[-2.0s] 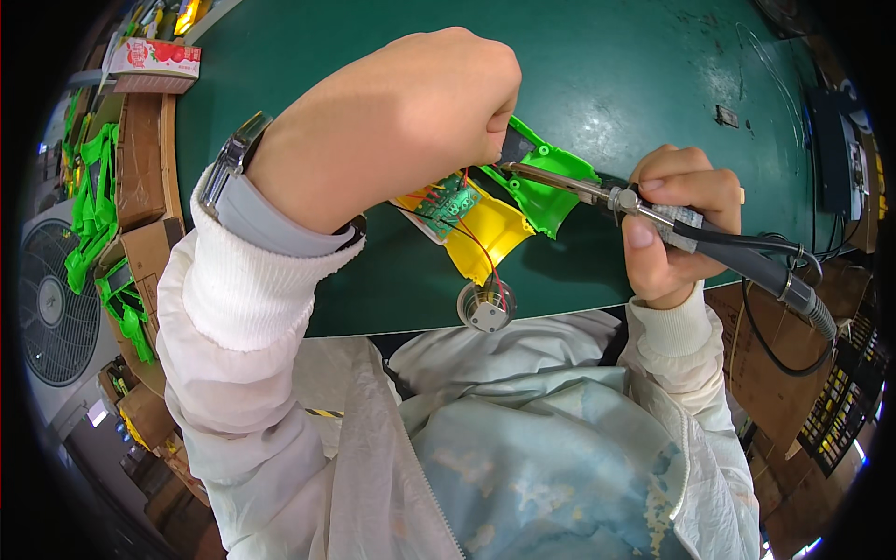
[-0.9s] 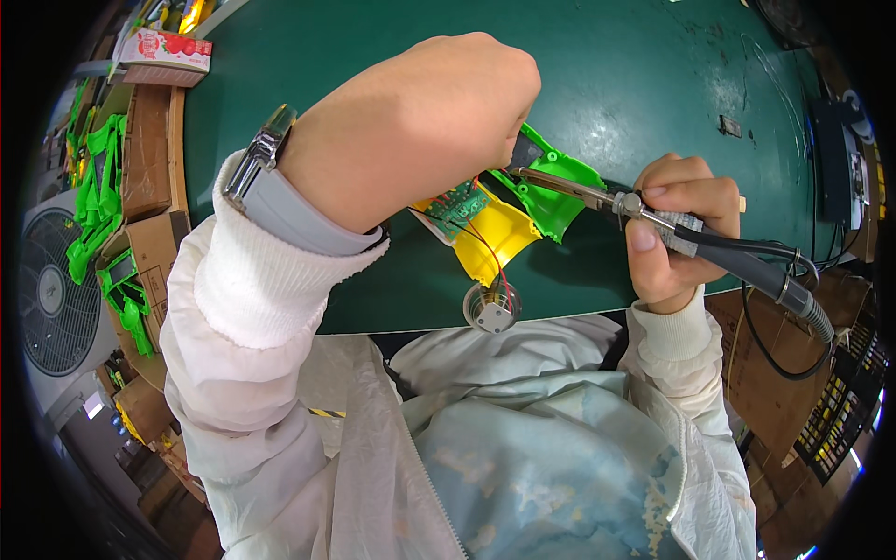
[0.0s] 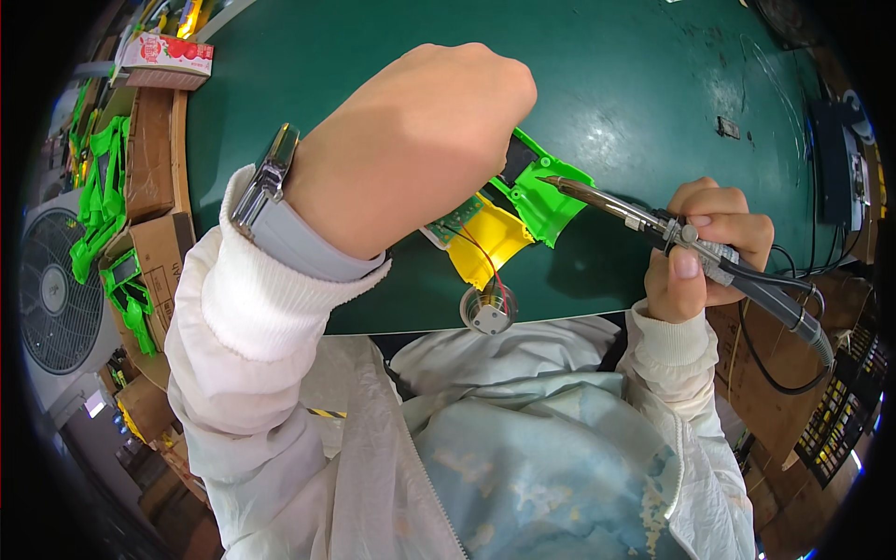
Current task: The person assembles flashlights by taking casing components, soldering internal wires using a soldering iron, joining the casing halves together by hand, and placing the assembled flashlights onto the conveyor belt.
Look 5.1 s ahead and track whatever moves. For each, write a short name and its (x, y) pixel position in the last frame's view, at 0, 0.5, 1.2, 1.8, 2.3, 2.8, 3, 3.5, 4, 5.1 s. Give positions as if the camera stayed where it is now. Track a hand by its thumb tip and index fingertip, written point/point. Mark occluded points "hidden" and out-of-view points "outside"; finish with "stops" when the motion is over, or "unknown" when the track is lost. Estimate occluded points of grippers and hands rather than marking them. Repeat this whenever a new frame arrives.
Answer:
soldering iron: (700, 251) (703, 254) (702, 251) (733, 233) (774, 256) (763, 251) (758, 255) (751, 253) (749, 255) (719, 1)
green flashlight casing half: (524, 171) (524, 171) (524, 171) (480, 155) (499, 159) (438, 193) (427, 198) (442, 192) (440, 192) hidden
yellow flashlight casing half with battery and reflector: (462, 224) (462, 224) (462, 224) (462, 224) (462, 224) (462, 224) (449, 189) (466, 210) (439, 221) hidden
left hand: (489, 137)/(477, 125) (492, 146)/(472, 145) (476, 153)/(475, 153) (488, 129)/(486, 114) (459, 133)/(468, 111) (383, 208)/(472, 155) (371, 213)/(450, 175) (396, 197)/(472, 164) (396, 196)/(470, 177) unknown
right hand: (675, 256)/(707, 228) (674, 255)/(714, 226) (675, 253)/(711, 225) (735, 240)/(750, 220) (778, 260)/(784, 251) (757, 237)/(763, 238) (743, 233)/(757, 237) (733, 229)/(750, 232) (729, 232)/(745, 233) outside

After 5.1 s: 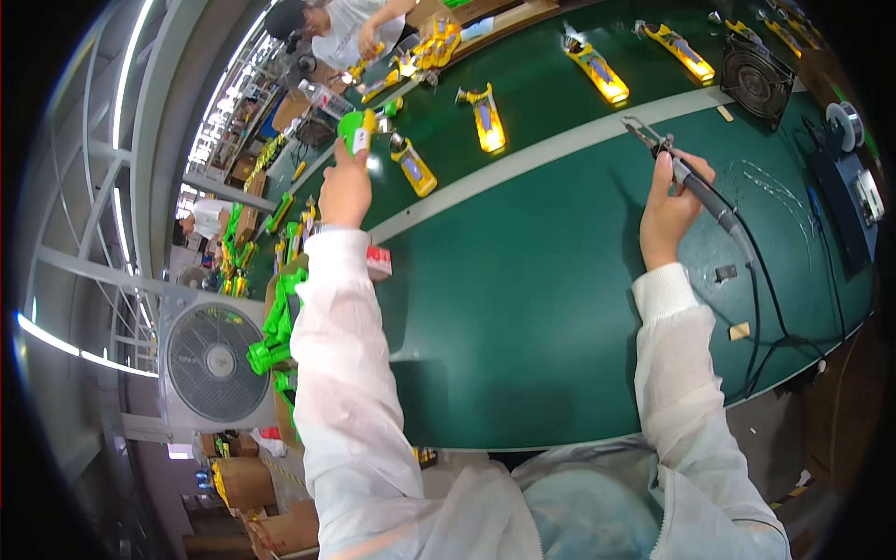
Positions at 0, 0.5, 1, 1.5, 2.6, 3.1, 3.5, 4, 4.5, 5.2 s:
soldering iron: (686, 174) (685, 194) (689, 185) (701, 175) (705, 163) (685, 160) (694, 169) (701, 161) (713, 169) (730, 343)
green flashlight casing half: (351, 132) (355, 179) (364, 187) (364, 187) (364, 187) (364, 187) (364, 187) (364, 187) (364, 187) hidden
yellow flashlight casing half with battery and reflector: (364, 134) (361, 184) hidden hidden hidden hidden hidden hidden hidden hidden
yellow flashlight casing half with battery and reflector: (414, 169) (414, 169) (414, 169) (408, 191) (553, 352) (547, 337) stops
green flashlight casing half: hidden hidden hidden hidden hidden hidden (295, 414) (319, 455) (551, 434) (580, 386)
left hand: (359, 155)/(336, 144) (368, 188)/(345, 185) (426, 162)/(375, 161) (426, 216)/(369, 192) (574, 372)/(566, 334) (307, 404)/(300, 403) (290, 432)/(288, 431) (348, 521)/(328, 507) (490, 467)/(483, 453) (559, 411)/(547, 394)
right hand: (663, 155)/(675, 157) (653, 170)/(678, 164) (660, 161)/(680, 158) (667, 147)/(681, 149) (676, 150)/(687, 152) (658, 148)/(666, 148) (672, 156)/(677, 155) (675, 151)/(684, 151) (679, 153)/(686, 159) (711, 336)/(729, 323)

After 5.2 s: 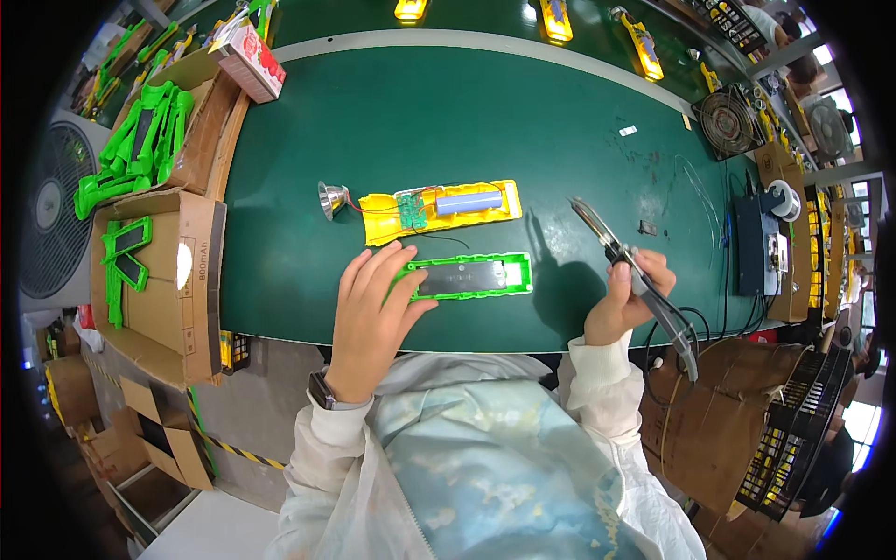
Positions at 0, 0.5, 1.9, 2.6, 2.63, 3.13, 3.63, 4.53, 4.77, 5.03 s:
soldering iron: (637, 280) (635, 280) (660, 280) (579, 297) (578, 297) (563, 293) (559, 293) stops
green flashlight casing half: (459, 277) (458, 274) (426, 269) stops
left hand: (426, 304)/(418, 278) (429, 306)/(424, 279) (431, 282)/(435, 270) (440, 264)/(440, 256) (440, 265)/(439, 257) (435, 269)/(435, 262) unknown
right hand: (619, 266)/(640, 261) (615, 267)/(637, 260) (667, 270)/(664, 267) (548, 288)/(581, 275) (544, 289)/(577, 275) (526, 288)/(559, 270) stops

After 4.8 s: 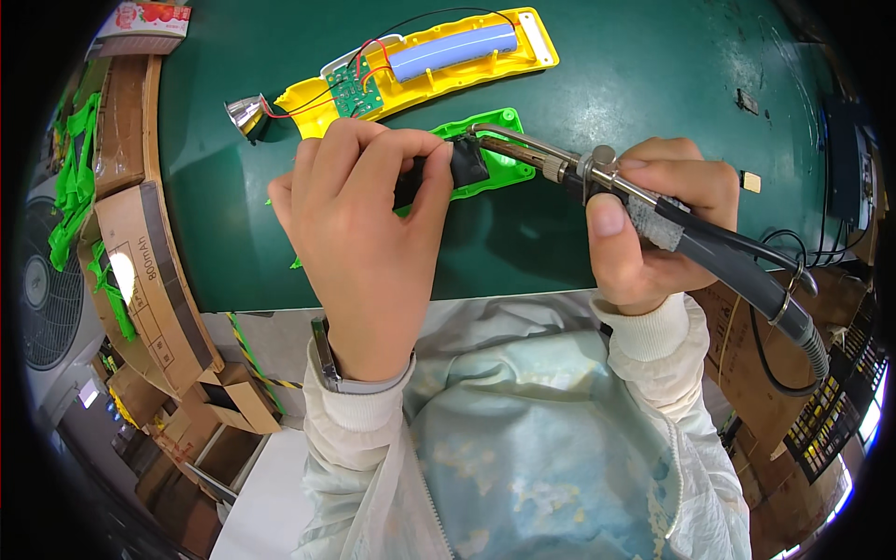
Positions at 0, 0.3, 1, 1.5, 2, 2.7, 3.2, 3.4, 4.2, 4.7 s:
soldering iron: (647, 214) (640, 213) (668, 233) (672, 232) (673, 234) (690, 239) (768, 234) (746, 224) (756, 231) (771, 252)
yellow flashlight casing half with battery and reflector: (416, 69) (416, 69) (416, 69) (416, 69) (416, 69) (411, 76) (388, 77) (387, 84) (452, 115) (452, 115)
green flashlight casing half: (413, 175) (413, 175) (413, 175) (413, 175) (413, 175) (407, 158) (452, 122) (465, 114) (542, 128) (542, 128)
left hand: (435, 160)/(428, 158) (434, 161)/(427, 160) (434, 163)/(428, 158) (435, 161)/(428, 157) (434, 161)/(427, 157) (324, 186)/(304, 141) (390, 198)/(365, 194) (435, 192)/(396, 210) (465, 206)/(512, 189) (516, 112)/(553, 108)
right hand: (583, 198)/(642, 166) (578, 199)/(637, 166) (607, 221)/(663, 186) (611, 224)/(674, 189) (612, 226)/(672, 190) (636, 215)/(684, 194) (740, 201)/(770, 200) (721, 190)/(756, 189) (731, 201)/(765, 199) (759, 247)/(787, 231)

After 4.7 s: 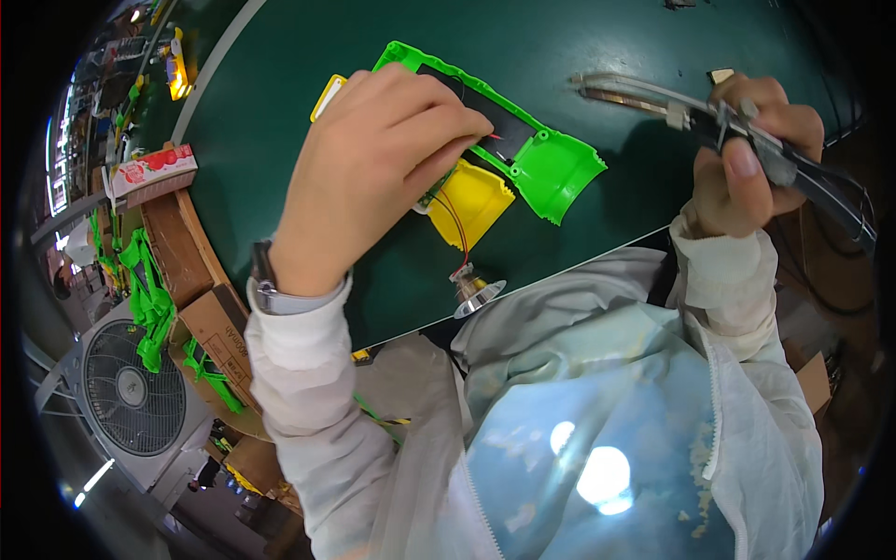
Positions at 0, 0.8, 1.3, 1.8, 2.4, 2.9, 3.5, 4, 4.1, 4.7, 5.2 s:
soldering iron: (749, 144) (675, 189) (683, 191) (674, 192) (671, 195) (672, 200) (671, 204) stops
left hand: (452, 137)/(473, 120) (488, 120)/(455, 140) (494, 119)/(474, 138) (474, 121)/(461, 143) (475, 131)/(442, 148) (491, 120)/(464, 143) (466, 126)/(416, 131) (470, 122)/(417, 138) (468, 130)/(419, 147) (478, 128)/(431, 146) (479, 127)/(449, 153)
right hand: (729, 146)/(758, 111) (645, 198)/(683, 156) (646, 215)/(695, 151) (636, 218)/(684, 149) (631, 216)/(678, 156) (628, 221)/(668, 162) (629, 220)/(668, 167) (628, 226)/(669, 174) (627, 224)/(666, 173) (628, 225)/(656, 176) (629, 222)/(664, 174)

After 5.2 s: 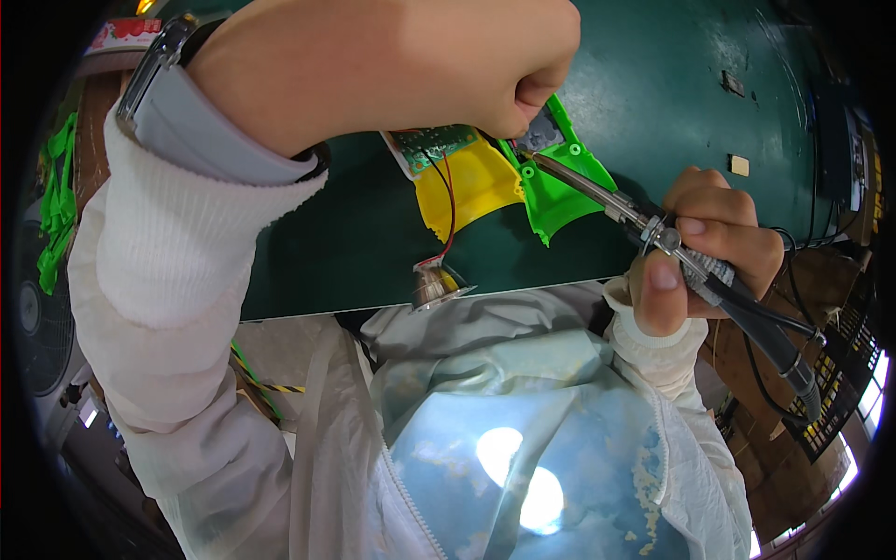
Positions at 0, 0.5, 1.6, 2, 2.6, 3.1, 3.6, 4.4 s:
soldering iron: (693, 265) (692, 262) (741, 308) (754, 220) (777, 245) (778, 236) (770, 226) (769, 213)
yellow flashlight casing half with battery and reflector: (442, 151) (442, 151) (442, 151) (442, 151) (442, 151) (442, 151) (442, 151) (535, 10)
green flashlight casing half: (546, 143) (546, 143) (546, 143) (546, 143) (545, 120) (541, 126) (517, 94) outside
left hand: (535, 97)/(484, 110) (525, 90)/(463, 80) (553, 88)/(497, 79) (495, 110)/(479, 95) (530, 75)/(545, 55) (500, 65)/(535, 63) (426, 83)/(478, 51) outside
right hand: (642, 261)/(700, 231) (639, 263)/(696, 229) (735, 327)/(762, 300) (754, 233)/(782, 213) (761, 225)/(785, 218) (759, 206)/(786, 208) (749, 195)/(774, 196) (748, 180)/(771, 186)

